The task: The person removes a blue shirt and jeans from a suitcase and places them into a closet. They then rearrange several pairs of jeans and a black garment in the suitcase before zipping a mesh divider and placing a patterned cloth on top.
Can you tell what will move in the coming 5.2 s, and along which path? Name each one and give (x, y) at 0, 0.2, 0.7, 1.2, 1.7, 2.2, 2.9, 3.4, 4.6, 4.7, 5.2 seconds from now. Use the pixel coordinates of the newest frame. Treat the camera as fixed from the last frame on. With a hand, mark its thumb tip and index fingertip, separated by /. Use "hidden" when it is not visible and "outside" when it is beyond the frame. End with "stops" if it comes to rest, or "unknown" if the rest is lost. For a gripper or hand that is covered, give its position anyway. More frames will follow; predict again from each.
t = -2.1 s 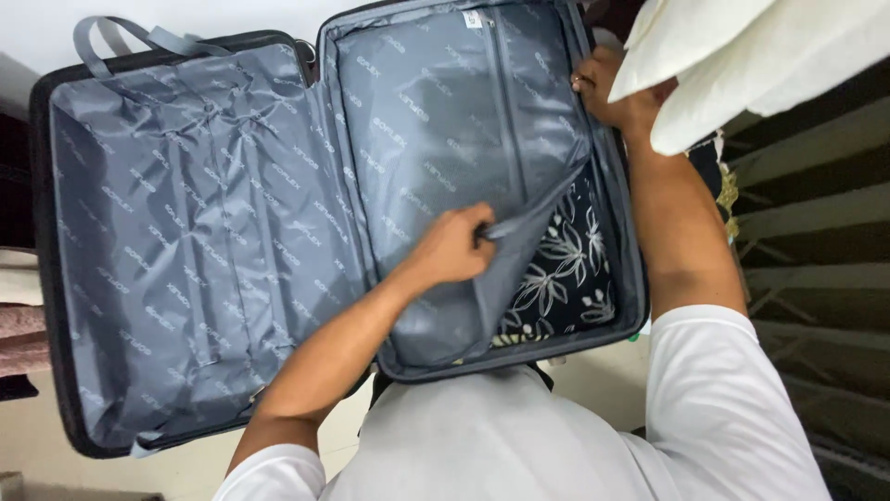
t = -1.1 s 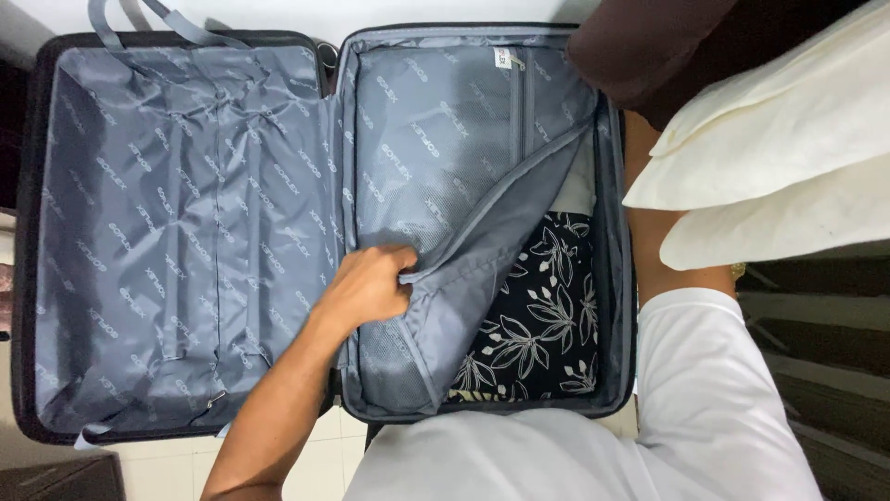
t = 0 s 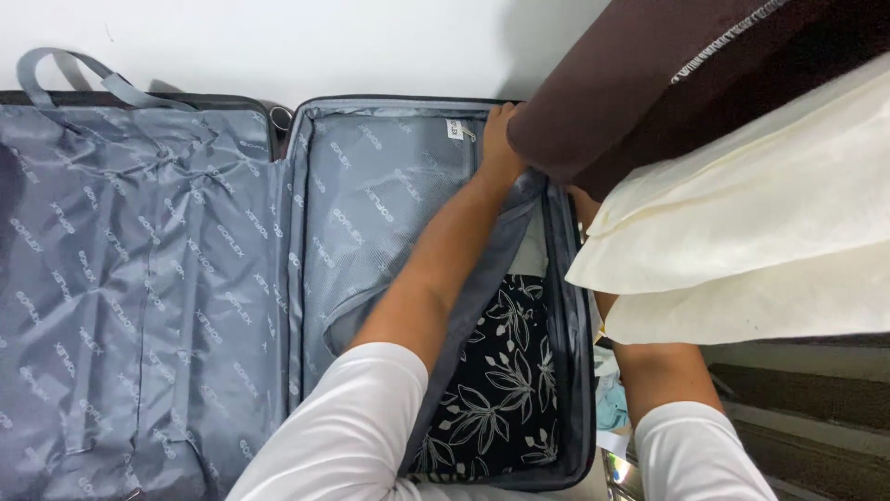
gray fabric suitcase divider flap: (396, 250) (394, 243) (380, 248) (431, 275) (439, 283) (403, 289) (417, 285) (425, 283) outside outside (4, 411)
left hand: (537, 129)/(534, 117) (529, 116)/(526, 113) (500, 105)/(490, 111) (452, 107)/(444, 104) (455, 102)/(448, 99) (447, 97)/(444, 92) (453, 93)/(449, 89) (423, 76)/(420, 75) (371, 189)/(389, 184) (317, 175)/(335, 174) (104, 157)/(115, 165)
right hand: (595, 280)/(605, 287) (583, 253)/(594, 264) (523, 155)/(538, 175) (532, 168)/(539, 186) (545, 188)/(580, 182) (501, 206)/(547, 196) (532, 242)/(563, 218) (549, 248)/(605, 230) (371, 230)/(370, 185) (345, 241)/(343, 197) (337, 264)/(360, 229)

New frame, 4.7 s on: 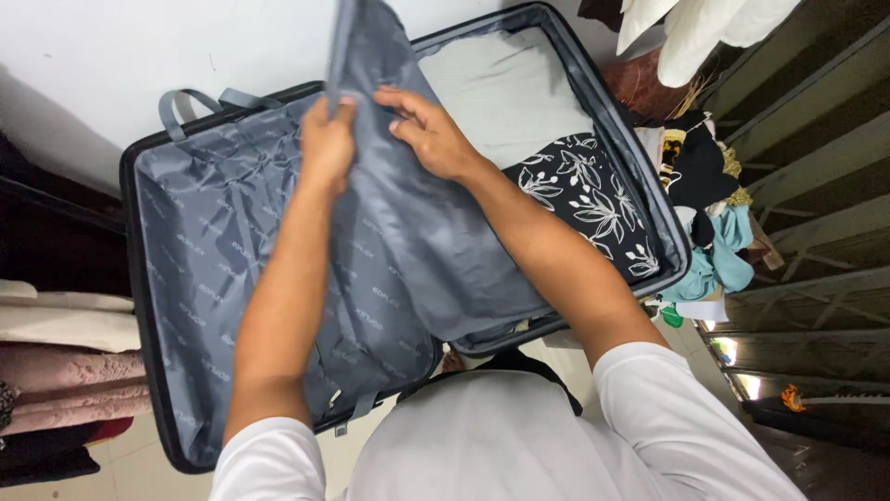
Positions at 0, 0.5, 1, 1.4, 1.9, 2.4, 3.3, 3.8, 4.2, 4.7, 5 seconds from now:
gray fabric suitcase divider flap: (424, 202) (294, 219) (284, 247) (284, 256) (280, 293) stops
black garment with white floral print: (584, 202) (584, 202) (584, 202) (584, 202) (584, 202) (584, 202) (465, 288) (464, 266) (457, 257) (457, 256) (440, 262)
left hand: (350, 97)/(361, 97) (194, 182)/(203, 189) (187, 247)/(173, 261) (215, 275)/(203, 288) (283, 260)/(264, 246) (472, 379)/(463, 337) (438, 321)/(434, 317) (433, 345)/(435, 322) (448, 343)/(438, 314) (454, 331)/(442, 297) (420, 221)/(424, 228)
right hand: (395, 128)/(377, 98) (395, 179)/(397, 149) (387, 210)/(385, 163) (382, 219)/(382, 173) (425, 229)/(424, 200) (522, 329)/(510, 299) (542, 327)/(522, 299) (580, 306)/(565, 274) (572, 258)/(566, 251) (522, 229)/(529, 223) (444, 251)/(442, 228)

